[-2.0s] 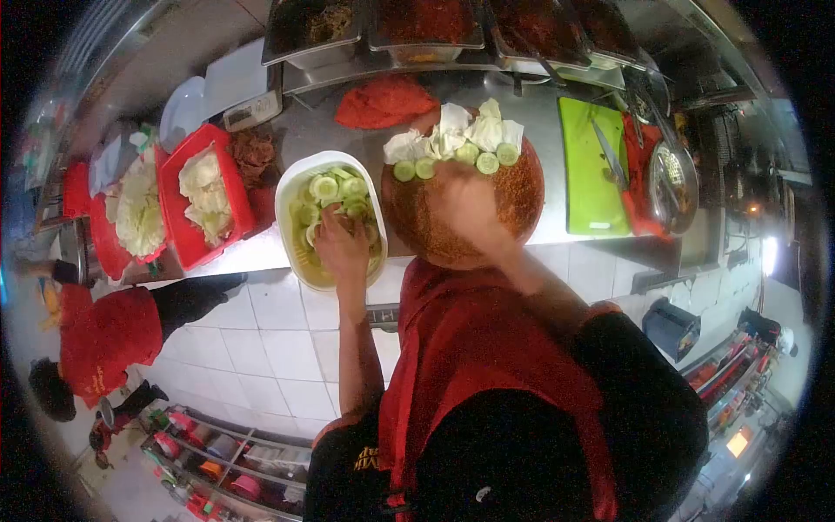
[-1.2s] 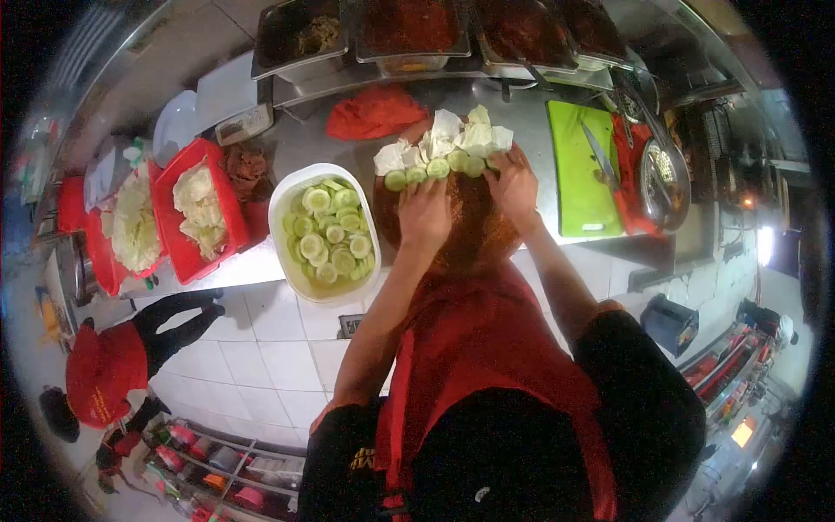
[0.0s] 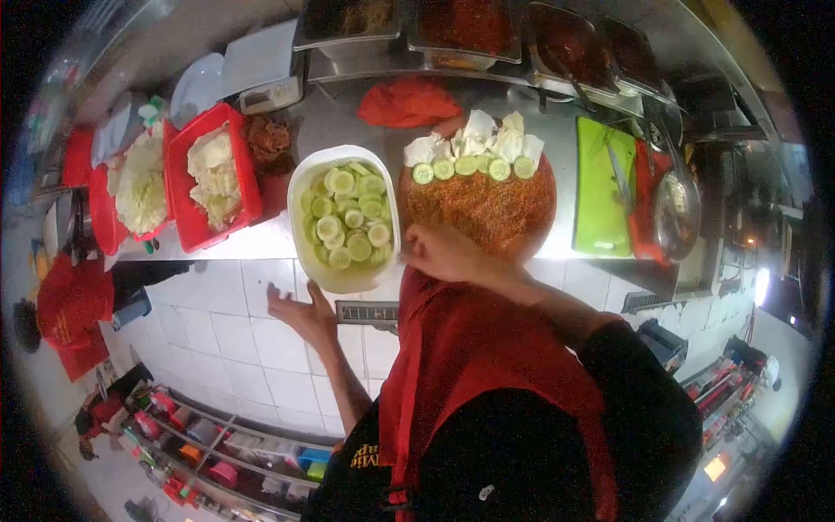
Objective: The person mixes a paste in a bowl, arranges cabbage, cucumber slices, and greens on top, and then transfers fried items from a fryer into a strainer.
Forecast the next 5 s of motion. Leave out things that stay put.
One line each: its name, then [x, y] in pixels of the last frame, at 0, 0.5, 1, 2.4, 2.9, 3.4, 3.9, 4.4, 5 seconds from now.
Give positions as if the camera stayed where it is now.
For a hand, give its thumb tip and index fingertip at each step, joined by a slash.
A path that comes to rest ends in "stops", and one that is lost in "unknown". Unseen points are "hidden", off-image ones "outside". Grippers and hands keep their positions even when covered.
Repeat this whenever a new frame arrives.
white tub of cucumber slices: [344, 218] [341, 216] outside hidden hidden hidden hidden hidden hidden
square steel pan of herbs: hidden hidden hidden [312, 219] [346, 219] stops
left hand: [311, 279]/[277, 277] [326, 286]/[304, 256] [264, 41]/outside [321, 281]/[319, 267] [366, 266]/[354, 255] [347, 276]/[325, 262] [325, 268]/[310, 250] [315, 226]/[320, 217] [324, 226]/[321, 215]
right hand: [406, 251]/[413, 237] [399, 248]/[404, 223] [685, 60]/outside [377, 248]/[379, 198] [390, 234]/[393, 198] [340, 234]/[337, 232] [338, 196]/[336, 193] [345, 193]/[340, 188] [353, 209]/[352, 198]

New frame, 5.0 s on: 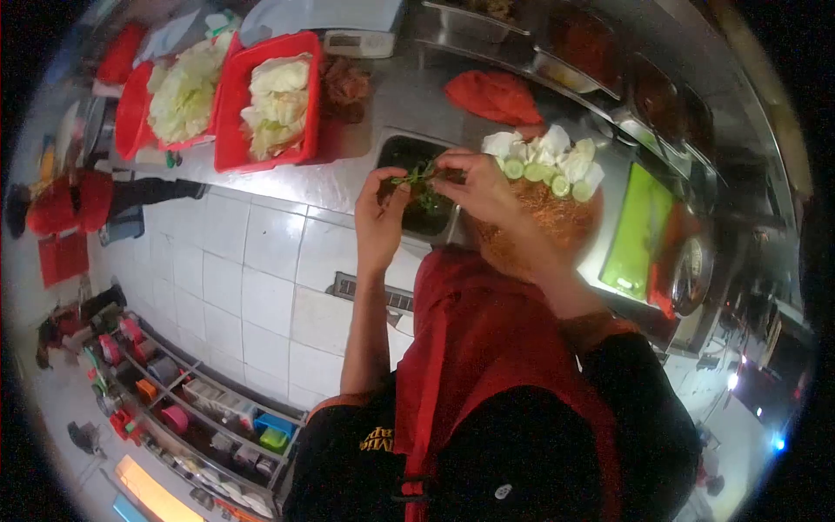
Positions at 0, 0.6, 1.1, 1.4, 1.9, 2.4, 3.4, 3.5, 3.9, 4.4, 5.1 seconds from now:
green herb sprig: [416, 180] [500, 146] [502, 149] stops
green herb sprig: hidden hidden hidden hidden [407, 162] [517, 158] [509, 148] [515, 150] [511, 157] stops
small bunch of green herbs: hidden hidden hidden hidden hidden hidden hidden hidden hidden [427, 186] [399, 179]
left hand: [406, 181]/[405, 170] [494, 163]/[494, 157] [495, 158]/[494, 151] [442, 176]/[445, 155] [399, 169]/[401, 164] [526, 183]/[526, 167] [502, 169]/[504, 154] [500, 177]/[500, 156] [496, 278]/[489, 244] [410, 204]/[404, 188] [389, 172]/[395, 172]
right hand: [439, 175]/[439, 164] [523, 149]/[524, 138] [521, 150]/[514, 139] [511, 147]/[508, 134] [447, 187]/[443, 177] [558, 162]/[562, 154] [524, 148]/[517, 133] [529, 143]/[522, 129] [427, 181]/[426, 179] [449, 169]/[445, 166] [452, 181]/[439, 162]

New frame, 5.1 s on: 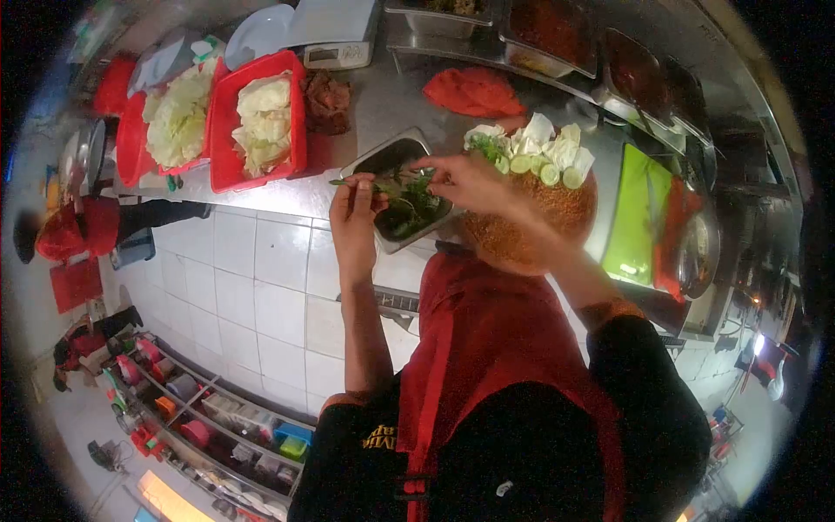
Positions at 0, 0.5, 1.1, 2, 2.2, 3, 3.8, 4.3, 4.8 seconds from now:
small bunch of green herbs: [378, 184] [375, 183] [384, 179] [409, 185] [409, 174] [527, 150] stops
left hand: [367, 178]/[374, 177] [353, 181]/[359, 176] [371, 193]/[367, 181] [401, 187]/[400, 183] [410, 185]/[408, 183] [512, 145]/[515, 139] [384, 217]/[358, 197] [384, 222]/[362, 210] [386, 217]/[360, 202]
right hand: [430, 181]/[417, 163] [418, 183]/[411, 171] [397, 209]/[397, 205] [420, 193]/[412, 176] [429, 192]/[426, 175] [544, 156]/[547, 147] [561, 160]/[568, 140] [414, 188]/[416, 185] [462, 169]/[464, 161]

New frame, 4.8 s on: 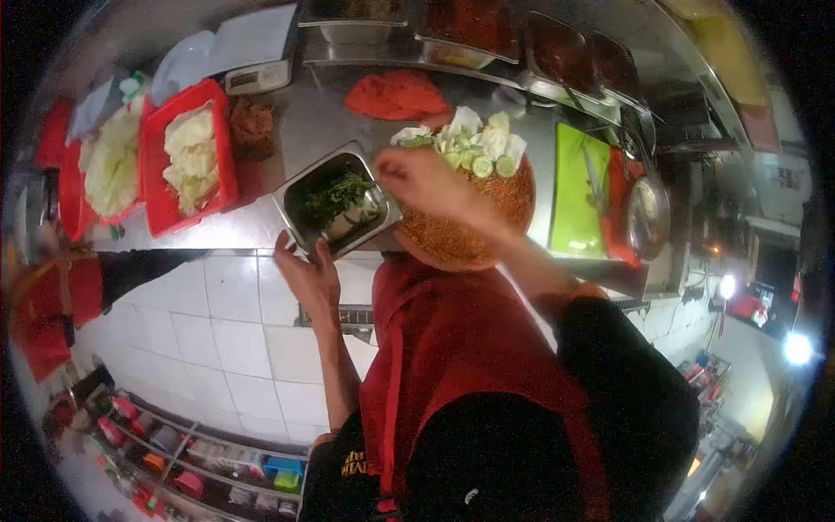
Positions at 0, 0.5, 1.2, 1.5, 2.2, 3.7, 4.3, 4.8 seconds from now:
leafy green herb sprigs: hidden hidden hidden hidden hidden [341, 196] [316, 208] [305, 214]
left hand: [320, 238]/[291, 226] [466, 159]/[463, 141] [445, 163]/[447, 145] [448, 165]/[449, 146] [424, 266]/[418, 248] [297, 209]/[297, 189] [301, 220]/[307, 199] [306, 212]/[301, 199]
right hand: [388, 177]/[389, 168] [496, 146]/[488, 140] [474, 157]/[476, 144] [467, 147]/[469, 136] [350, 194]/[350, 192] [360, 177]/[352, 171] [338, 212]/[335, 201] [347, 209]/[344, 194]

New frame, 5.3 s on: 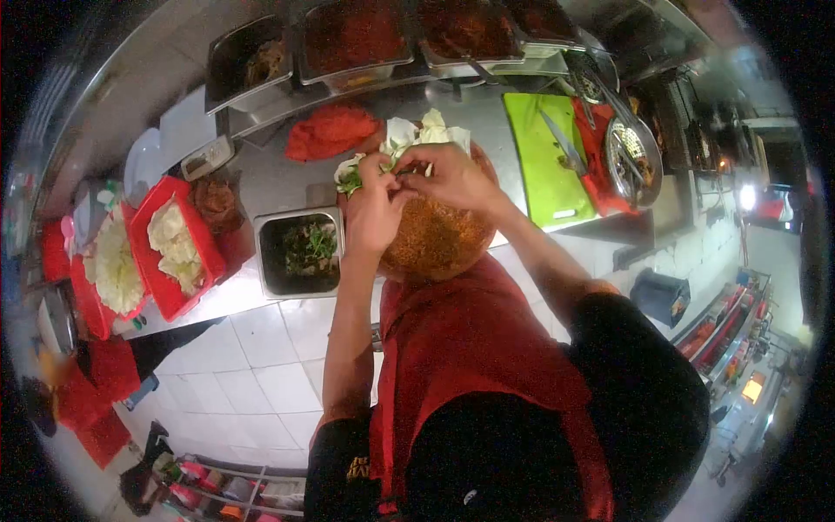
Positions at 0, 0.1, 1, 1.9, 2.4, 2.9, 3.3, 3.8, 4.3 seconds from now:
leafy green herb sprigs: [390, 170] [408, 160] [414, 154] [403, 159] stops
metal tongs: hidden hidden hidden [636, 163] [636, 163] [647, 157] [680, 206] [682, 187] [690, 182]
left hand: [408, 186]/[381, 155] [421, 178]/[400, 148] [413, 172]/[408, 151] [416, 173]/[401, 152] [485, 198]/[476, 190] [572, 205]/[569, 196] [550, 206]/[550, 197] [552, 208]/[552, 199] [538, 218]/[535, 209]
right hand: [404, 180]/[399, 167] [424, 166]/[421, 155] [433, 139]/[427, 134] [449, 159]/[445, 144] [648, 183]/[648, 168] [651, 178]/[652, 166] [680, 216]/[674, 214] [687, 194]/[685, 197] [700, 197]/[698, 194]

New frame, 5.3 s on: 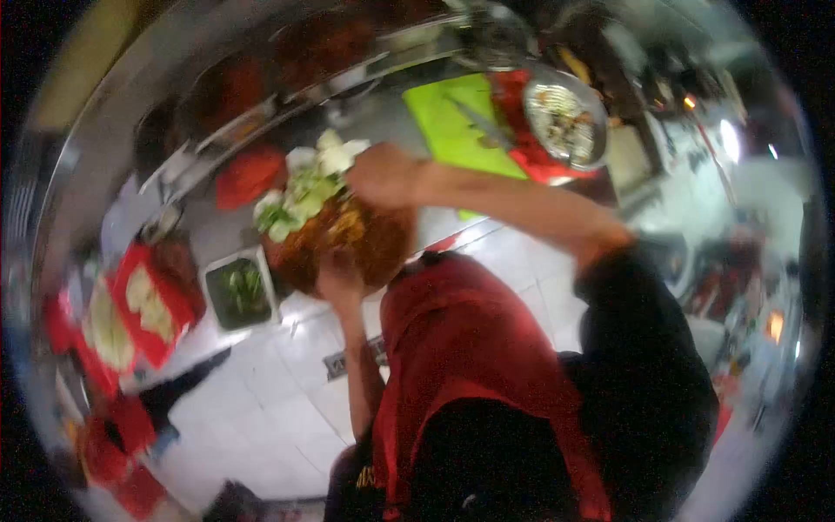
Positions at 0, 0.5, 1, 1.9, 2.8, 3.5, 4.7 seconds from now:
metal tongs: [350, 191] [583, 135] [564, 137] stops
long-handled metal skimmer: [459, 13] [459, 13] [459, 13] [458, 12] [633, 36] [704, 128] [681, 97]
left hand: [342, 250]/[335, 240] [369, 255]/[361, 243] [572, 217]/[562, 202] [477, 75]/[454, 60] [663, 109]/[648, 95] [704, 153]/[685, 138] [693, 205]/[680, 206]
right hand: [370, 183]/[372, 180] [599, 154]/[603, 148] [658, 201]/[654, 180] [682, 250]/[682, 235] [712, 153]/[691, 150] [720, 136]/[718, 132] [701, 123]/[698, 119]

